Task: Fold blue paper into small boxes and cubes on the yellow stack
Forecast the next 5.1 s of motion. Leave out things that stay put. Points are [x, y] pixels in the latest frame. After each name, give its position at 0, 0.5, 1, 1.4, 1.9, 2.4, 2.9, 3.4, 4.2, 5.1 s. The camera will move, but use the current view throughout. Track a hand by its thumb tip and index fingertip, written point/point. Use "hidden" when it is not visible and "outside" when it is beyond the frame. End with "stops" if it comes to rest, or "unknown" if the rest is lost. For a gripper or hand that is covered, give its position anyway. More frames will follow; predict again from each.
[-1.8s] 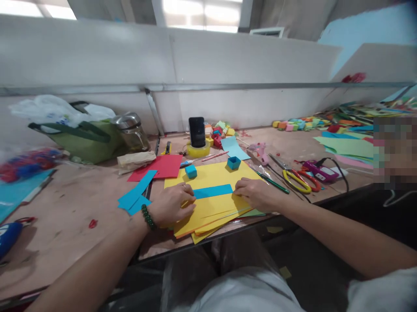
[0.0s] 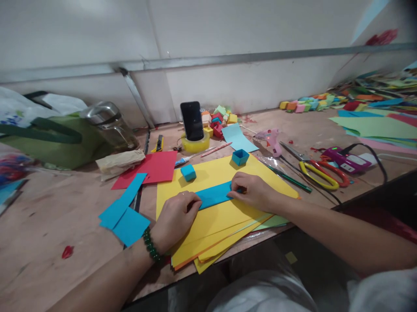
blue paper strip: [215, 195] [215, 195] [217, 192] [218, 191] [216, 193] [213, 203] [208, 203] [214, 201] stops
left hand: [193, 200]/[193, 205] [192, 201]/[202, 195] [197, 210]/[201, 210] [208, 221]/[203, 211] [198, 213]/[190, 215] [198, 199]/[192, 169] [199, 205]/[202, 179] [203, 215]/[203, 208] [191, 201]/[192, 206] [188, 201]/[188, 207]
right hand: [223, 190]/[230, 194] [223, 190]/[230, 193] [229, 202]/[223, 204] [231, 197]/[219, 197] [226, 187]/[219, 177] [209, 236]/[196, 226] [213, 199]/[211, 197] [222, 199]/[218, 200] [224, 192]/[228, 195] [223, 190]/[228, 194]

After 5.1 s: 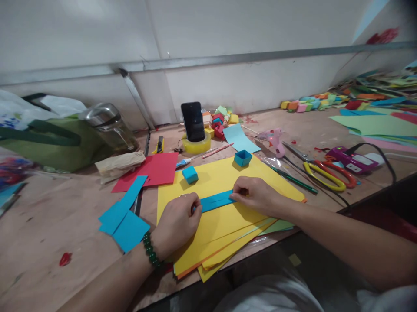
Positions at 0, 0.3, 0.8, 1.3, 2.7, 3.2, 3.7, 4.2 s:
blue paper strip: [216, 201] [217, 201] [217, 201] [218, 199] [215, 196] [216, 191] [200, 188] [203, 217]
left hand: [191, 204]/[190, 210] [190, 204]/[190, 210] [193, 207]/[208, 200] [182, 221]/[184, 227] [195, 196]/[193, 200] [205, 200]/[201, 208] [199, 187]/[204, 197] [208, 193]/[208, 202]
right hand: [226, 192]/[232, 196] [226, 192]/[232, 195] [225, 192]/[217, 194] [240, 200]/[237, 204] [219, 194]/[216, 184] [213, 191]/[218, 188] [187, 177]/[198, 178] [187, 186]/[201, 189]

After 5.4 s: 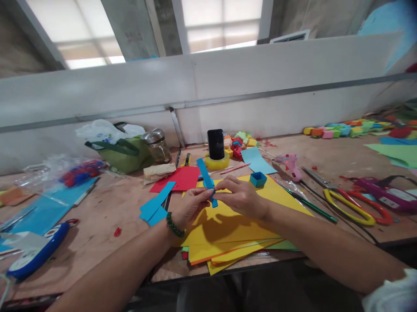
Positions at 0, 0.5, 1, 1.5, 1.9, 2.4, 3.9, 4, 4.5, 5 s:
blue paper strip: [208, 182] [210, 178] [209, 179] [209, 179] [206, 176] [207, 175] [213, 174] [216, 174] [227, 181] [225, 181]
left hand: [210, 190]/[208, 193] [211, 191]/[208, 191] [210, 188]/[204, 190] [211, 190]/[204, 191] [211, 190]/[203, 190] [212, 192]/[208, 191] [213, 191]/[206, 197] [213, 190]/[206, 199] [214, 198]/[210, 208] [218, 198]/[218, 207]
right hand: [214, 192]/[208, 198] [210, 192]/[209, 196] [208, 198]/[208, 199] [214, 197]/[210, 203] [210, 196]/[207, 198] [207, 192]/[211, 196] [209, 191]/[216, 196] [209, 192]/[216, 197] [212, 196]/[212, 194] [208, 195]/[212, 198]

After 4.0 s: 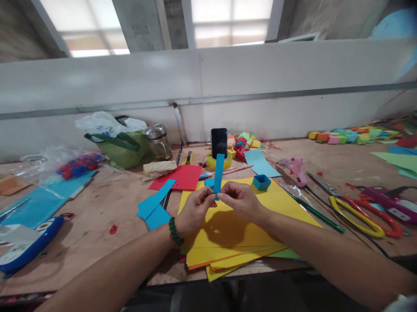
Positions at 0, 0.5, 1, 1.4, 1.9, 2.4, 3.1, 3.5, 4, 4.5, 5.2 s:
blue paper strip: [219, 175] [231, 183] [229, 183] [235, 209] [228, 217] [217, 213] [218, 203] [213, 173] [229, 190] [226, 215] [219, 211]
left hand: [216, 192]/[208, 200] [217, 200]/[212, 210] [220, 200]/[219, 209] [214, 198]/[217, 209] [212, 195]/[217, 200] [216, 196]/[219, 204] [217, 200]/[219, 207] [213, 192]/[215, 194] [208, 203]/[212, 213] [214, 196]/[215, 210] [212, 201]/[217, 204]
right hand: [211, 193]/[218, 198] [215, 198]/[214, 195] [210, 196]/[213, 200] [218, 202]/[209, 201] [219, 202]/[208, 199] [215, 192]/[216, 201] [210, 195]/[215, 198] [214, 187]/[215, 191] [213, 197]/[213, 201] [219, 205]/[209, 203] [214, 195]/[214, 198]

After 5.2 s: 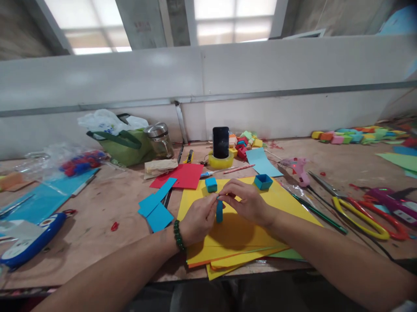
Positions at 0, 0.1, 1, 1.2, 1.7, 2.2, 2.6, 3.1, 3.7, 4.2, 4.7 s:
blue paper strip: [220, 210] [220, 210] [210, 180] [213, 186] [230, 199] [223, 210] [220, 206] [219, 204] [220, 177] [223, 197] [225, 199]
left hand: [213, 200]/[217, 203] [214, 199]/[219, 205] [216, 190]/[218, 197] [212, 196]/[214, 203] [211, 199]/[212, 211] [218, 194]/[217, 208] [213, 197]/[212, 205] [214, 201]/[216, 209] [211, 189]/[215, 179] [210, 202]/[211, 211] [212, 201]/[215, 213]
right hand: [215, 194]/[215, 197] [215, 192]/[217, 200] [214, 188]/[215, 193] [209, 197]/[213, 193] [219, 198]/[213, 197] [219, 206]/[212, 205] [221, 201]/[210, 202] [216, 194]/[219, 203] [221, 176]/[223, 184] [212, 199]/[214, 198] [217, 197]/[216, 201]

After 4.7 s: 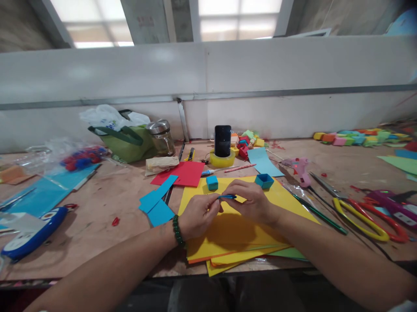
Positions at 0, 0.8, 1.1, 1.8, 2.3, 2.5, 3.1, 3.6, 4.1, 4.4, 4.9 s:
blue paper strip: [226, 198] [221, 199] [217, 196] [221, 195] [220, 195] [219, 198] [219, 202] [216, 197] [220, 200] [223, 205] [215, 190]
left hand: [213, 199]/[215, 211] [219, 191]/[222, 196] [215, 190]/[219, 194] [219, 196]/[219, 195] [212, 197]/[210, 208] [212, 198]/[211, 209] [213, 195]/[212, 216] [213, 194]/[215, 206] [218, 202]/[216, 209] [217, 199]/[216, 214] [211, 186]/[218, 190]
right hand: [219, 195]/[217, 199] [218, 201]/[217, 205] [222, 197]/[212, 197] [216, 185]/[221, 190] [213, 197]/[213, 193] [215, 194]/[215, 198] [218, 202]/[214, 205] [218, 202]/[210, 203] [215, 193]/[219, 200] [213, 194]/[221, 201] [212, 192]/[216, 195]

